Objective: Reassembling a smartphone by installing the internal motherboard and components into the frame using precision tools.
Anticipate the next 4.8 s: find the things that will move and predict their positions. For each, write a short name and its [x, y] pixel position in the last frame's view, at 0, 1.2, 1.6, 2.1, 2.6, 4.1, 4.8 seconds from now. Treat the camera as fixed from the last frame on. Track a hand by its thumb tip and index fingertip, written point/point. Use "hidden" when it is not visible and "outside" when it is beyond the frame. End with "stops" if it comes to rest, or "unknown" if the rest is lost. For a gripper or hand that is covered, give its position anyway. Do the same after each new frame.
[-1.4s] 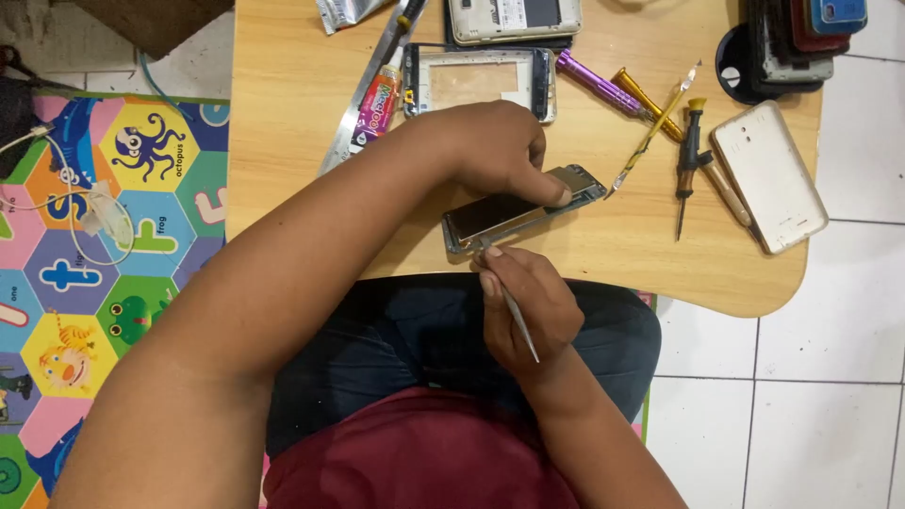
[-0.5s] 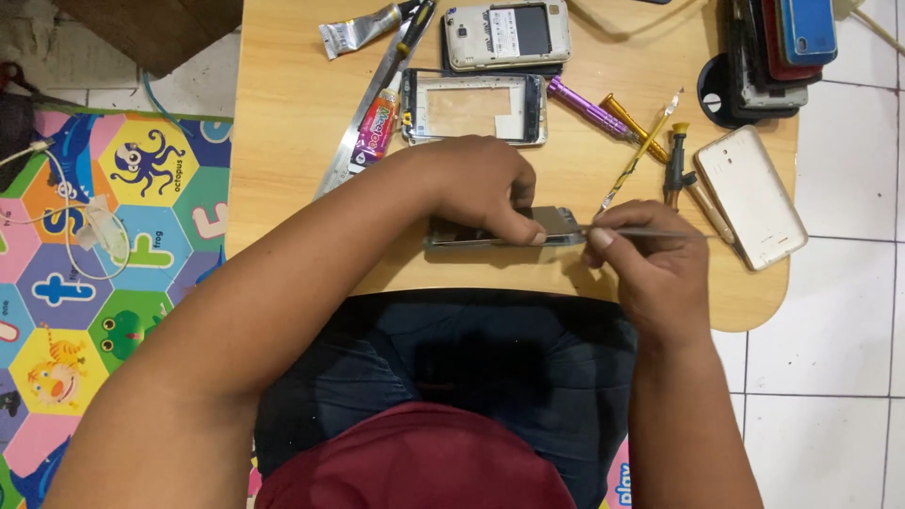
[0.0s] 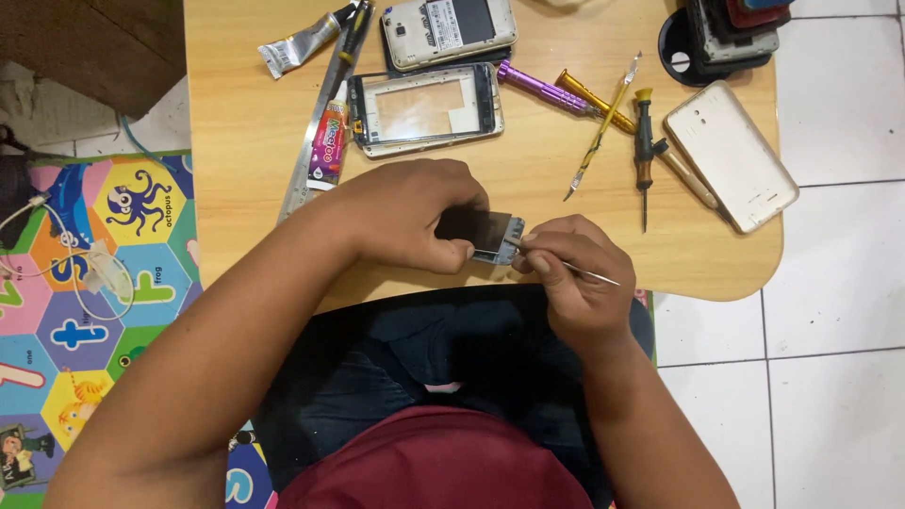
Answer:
smartphone frame with loose screen: [470, 233] [474, 246] [470, 302] [480, 326] [471, 319] [482, 283] [466, 242]
metal tweezers: [563, 263] [584, 298] [623, 325] [618, 351] [584, 360] [639, 355] [600, 294]
left hand: [467, 256]/[474, 219] [457, 278]/[491, 228] [432, 342]/[493, 272] [433, 373]/[507, 301] [437, 363]/[498, 303] [462, 321]/[493, 256] [452, 297]/[448, 177]
right hand: [531, 252]/[521, 244] [545, 287]/[524, 273] [598, 321]/[575, 308] [610, 364]/[575, 348] [523, 377]/[543, 356] [627, 375]/[620, 366] [599, 291]/[589, 287]

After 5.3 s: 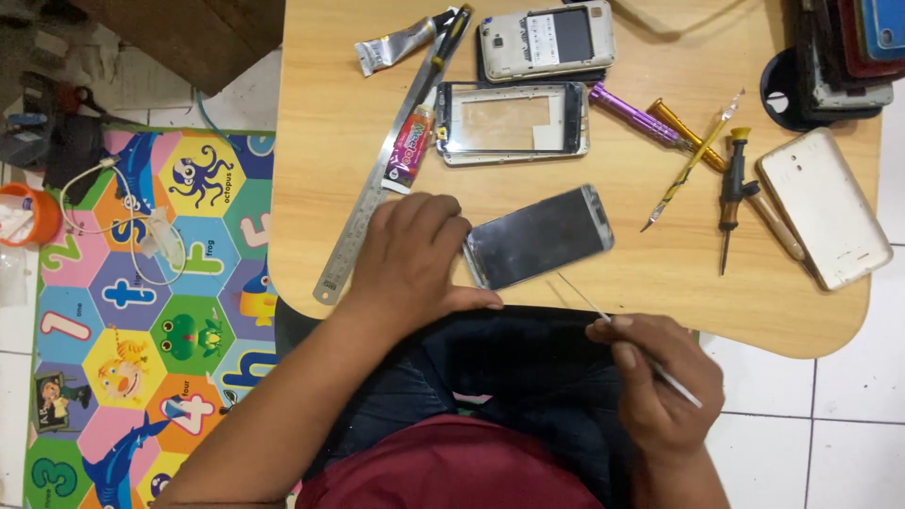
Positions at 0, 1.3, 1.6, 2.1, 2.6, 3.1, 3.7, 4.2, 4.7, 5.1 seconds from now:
smartphone frame with loose screen: [537, 238] [534, 236] [531, 232] [528, 222] [526, 221] [527, 216] [534, 215] [553, 211] [556, 206] [580, 220]
metal tweezers: [629, 339] [616, 324] [581, 323] [535, 329] [570, 336] [586, 313] [602, 306] [610, 298] [669, 316] [625, 379]
left hand: [500, 303]/[466, 228] [490, 297]/[471, 223] [498, 301]/[472, 223] [501, 294]/[468, 224] [500, 288]/[466, 230] [502, 287]/[468, 227] [487, 259]/[467, 231] [488, 251]/[500, 223] [507, 237]/[500, 224] [526, 236]/[508, 238]
right hand: [617, 345]/[615, 324] [614, 327]/[603, 312] [583, 329]/[571, 320] [540, 341]/[536, 328] [567, 330]/[559, 318] [596, 304]/[580, 297] [620, 293]/[599, 292] [635, 288]/[609, 282] [713, 323]/[684, 310] [626, 386]/[629, 370]

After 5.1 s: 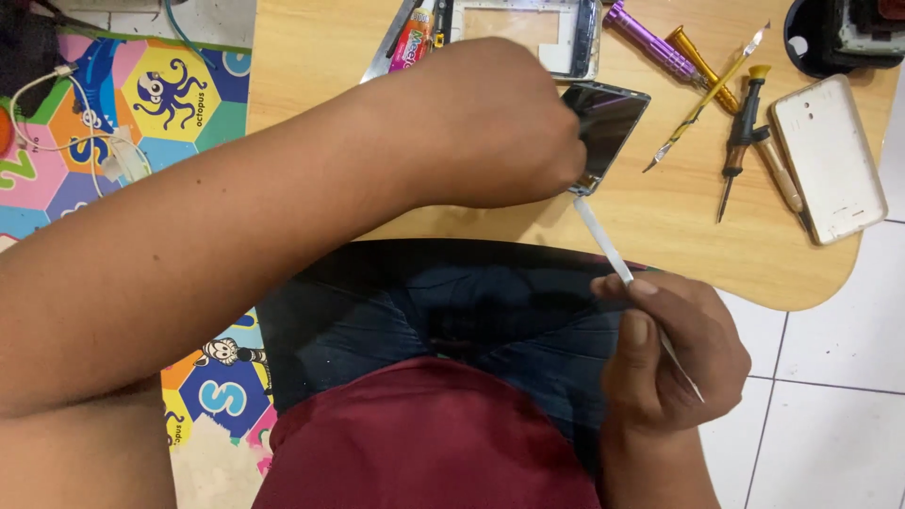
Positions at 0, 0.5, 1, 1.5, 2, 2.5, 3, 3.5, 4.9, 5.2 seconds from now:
smartphone frame with loose screen: [601, 130] hidden hidden hidden [668, 145] [634, 141] [634, 139] [626, 145] [556, 178] [557, 210]
metal tweezers: [636, 294] [747, 199] [695, 244] [704, 230] [760, 148] [731, 123] [737, 122] [745, 141] [675, 313] [621, 288]
left hand: [540, 147]/[520, 150] [613, 156]/[621, 134] [706, 178]/[653, 78] [714, 176]/[679, 103] [594, 172]/[672, 119] [627, 145]/[662, 113] [635, 147]/[664, 113] [609, 158]/[661, 129] [488, 179]/[569, 159] [490, 205]/[563, 189]
right hand: [638, 301]/[641, 286] [631, 240]/[727, 195] [608, 199]/[711, 172] [668, 193]/[737, 163] [701, 178]/[759, 129] [721, 159]/[737, 113] [727, 158]/[740, 107] [709, 180]/[743, 122] [684, 334]/[682, 306] [608, 301]/[611, 282]

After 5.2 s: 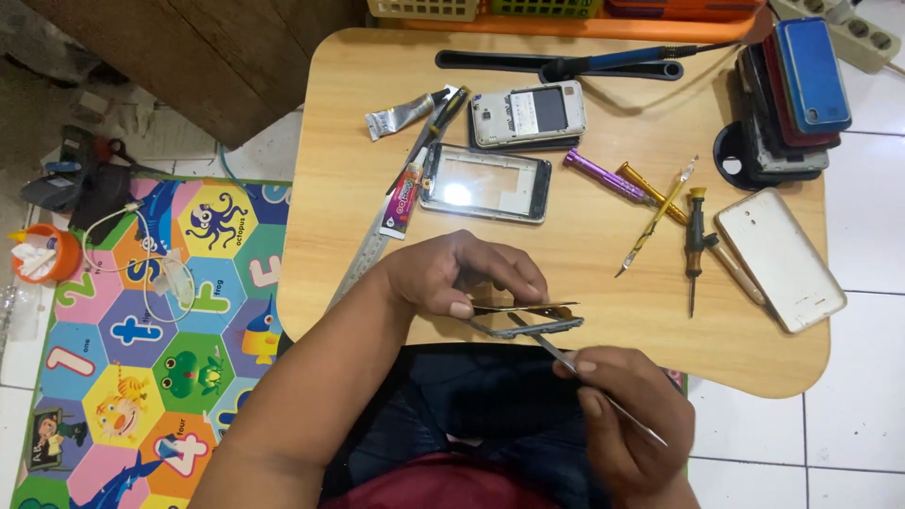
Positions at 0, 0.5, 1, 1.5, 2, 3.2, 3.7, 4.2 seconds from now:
smartphone frame with loose screen: [520, 317] [512, 282] [507, 257] [534, 258] [536, 255] [555, 260] [559, 259] [554, 266]
metal tweezers: [587, 378] [537, 356] [532, 348] [558, 295] [552, 281] [572, 277] [628, 296] [614, 380]
left hand: [466, 317]/[525, 299] [473, 282]/[524, 267] [477, 253]/[533, 228] [524, 270]/[537, 197] [540, 272]/[525, 197] [533, 297]/[543, 233] [545, 291]/[549, 236] [538, 300]/[544, 245]
right hand: [579, 390]/[577, 373] [530, 366]/[528, 351] [527, 357]/[529, 346] [509, 329]/[536, 291] [528, 303]/[531, 274] [551, 303]/[551, 273] [611, 326]/[616, 292] [613, 395]/[613, 367]

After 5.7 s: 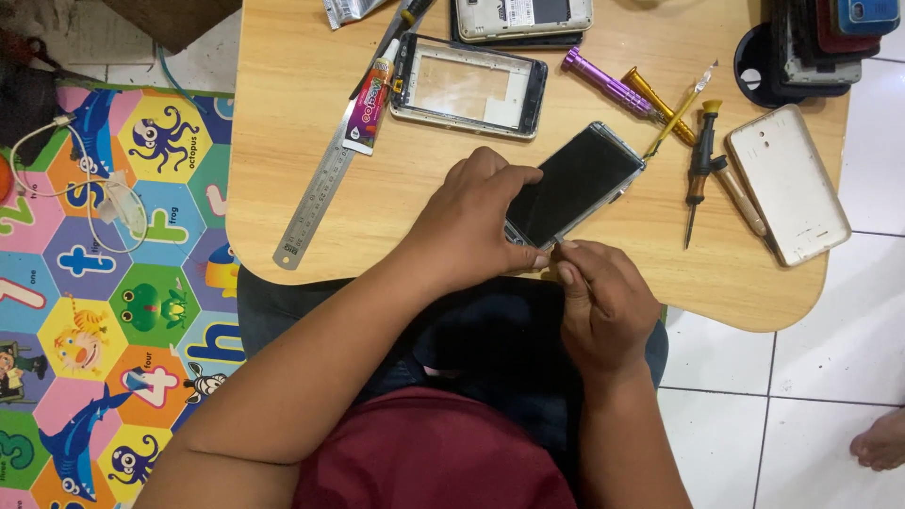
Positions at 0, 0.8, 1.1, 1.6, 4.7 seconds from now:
smartphone frame with loose screen: [573, 184] [583, 202] [589, 198] [590, 194] [589, 185]
metal tweezers: [583, 280] [581, 275] [586, 268] [610, 277] [727, 305]
left hand: [535, 260]/[533, 176] [530, 243]/[540, 194] [531, 226]/[530, 195] [530, 214]/[513, 204] [520, 219]/[533, 196]
right hand: [560, 260]/[562, 243] [558, 257]/[557, 245] [576, 272]/[571, 259] [609, 279]/[601, 266] [748, 292]/[712, 288]

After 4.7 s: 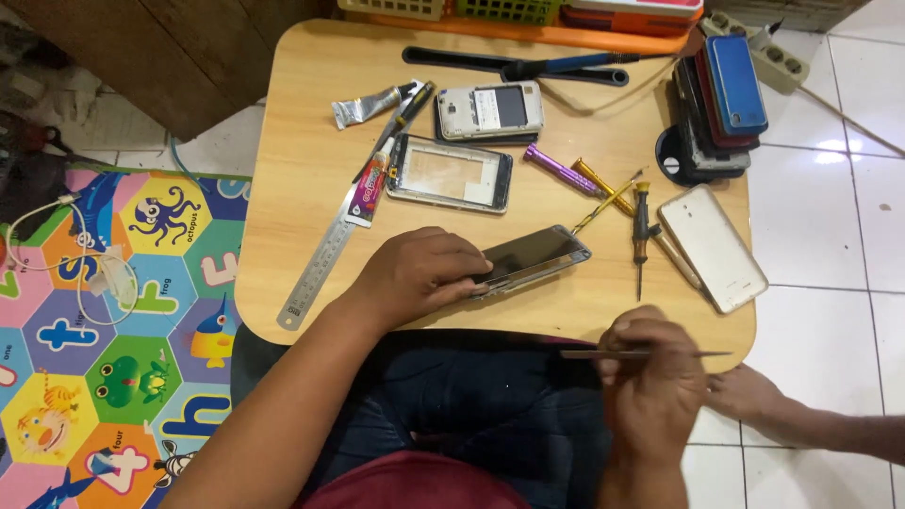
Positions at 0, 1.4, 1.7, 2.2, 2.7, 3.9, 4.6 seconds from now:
smartphone frame with loose screen: [526, 262] [513, 280] [514, 279] [501, 251] [492, 266] [485, 251] [490, 259]
metal tweezers: [643, 353] [562, 343] [551, 343] [642, 345] [550, 337] [543, 310] [533, 298]
thin yellow double-ended blade tool: [602, 206] [602, 206] [602, 206] [582, 216] [580, 263] stops
left hand: [475, 290]/[484, 271] [456, 295]/[467, 281] [459, 296]/[469, 282] [445, 264]/[457, 256] [425, 242]/[434, 251] [438, 249]/[442, 253] [452, 289]/[457, 277]
right hand: [656, 341]/[630, 340] [538, 337]/[549, 331] [523, 331]/[531, 324] [630, 349]/[640, 332] [541, 350]/[546, 335] [541, 314]/[546, 305] [529, 297]/[531, 285]

